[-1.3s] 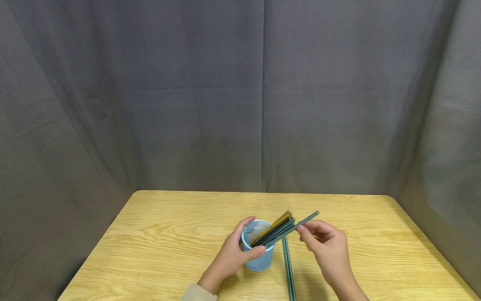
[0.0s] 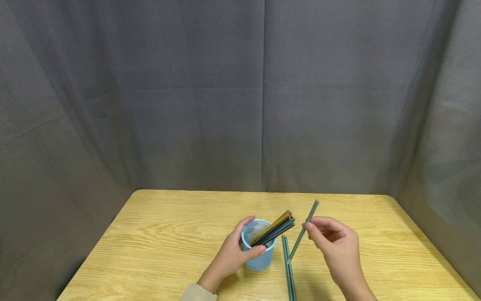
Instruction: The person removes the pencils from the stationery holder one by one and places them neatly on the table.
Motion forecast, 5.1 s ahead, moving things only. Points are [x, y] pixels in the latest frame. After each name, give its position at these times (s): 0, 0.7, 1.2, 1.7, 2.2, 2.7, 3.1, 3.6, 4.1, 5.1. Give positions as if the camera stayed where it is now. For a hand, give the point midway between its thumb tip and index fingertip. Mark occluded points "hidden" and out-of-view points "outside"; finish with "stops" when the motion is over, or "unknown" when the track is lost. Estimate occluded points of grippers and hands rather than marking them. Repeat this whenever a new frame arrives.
green pencil: [303, 232] [304, 239] [304, 243] [301, 247] [300, 251] [299, 258] [297, 263] [296, 266] stops
right hand: [304, 219] [302, 219] [300, 221] [298, 223] [295, 227] [294, 233] [292, 238] [292, 243] [290, 247] [290, 249]

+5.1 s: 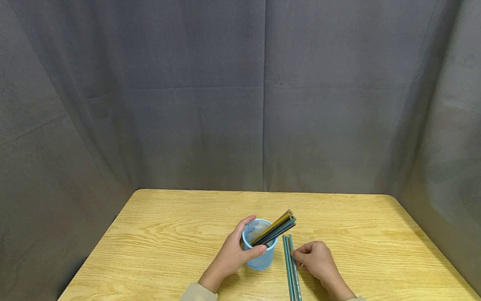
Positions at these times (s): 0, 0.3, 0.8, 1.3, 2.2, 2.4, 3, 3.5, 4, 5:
right hand: [290, 249] [291, 249] [290, 249] [291, 247] [292, 239] [292, 236] [292, 232] [290, 229] [287, 228] [279, 230]

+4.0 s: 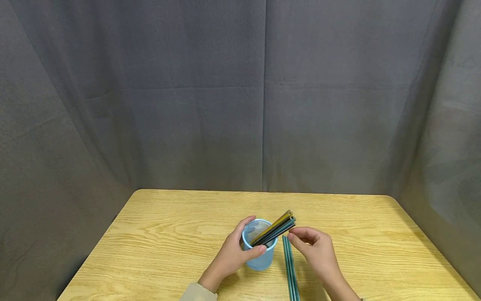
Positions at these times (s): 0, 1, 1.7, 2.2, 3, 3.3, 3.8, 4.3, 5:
dark blue pencil: [276, 235] [276, 235] [275, 236] [275, 236] [282, 233] [284, 232] [288, 229] [292, 227] [299, 224]
right hand: [286, 228] [279, 231] [276, 233] [277, 232] [285, 226] [288, 223] [292, 220] [297, 218] [303, 216]

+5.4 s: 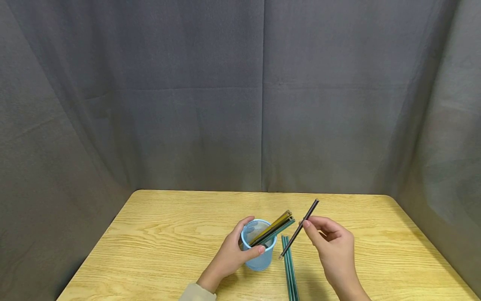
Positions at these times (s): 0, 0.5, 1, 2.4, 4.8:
dark blue pencil: [299, 229] [300, 236] [300, 241] [301, 252] [296, 268]
right hand: [302, 217] [300, 217] [298, 219] [296, 228] [292, 248]

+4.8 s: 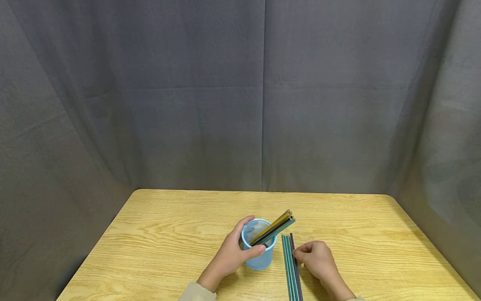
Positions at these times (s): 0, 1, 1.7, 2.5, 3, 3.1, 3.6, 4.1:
right hand: [292, 248] [292, 249] [292, 242] [292, 235] [292, 232] [292, 231] [292, 227] [287, 226]

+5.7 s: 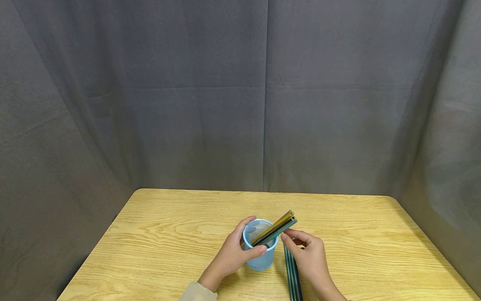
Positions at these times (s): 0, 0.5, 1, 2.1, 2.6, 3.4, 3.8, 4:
green pencil: [277, 234] [276, 234] [276, 236] [280, 235] [284, 232] [290, 228] [294, 226] [296, 225]
right hand: [280, 228] [278, 229] [277, 231] [281, 229] [286, 226] [293, 221] [296, 219] [298, 218]

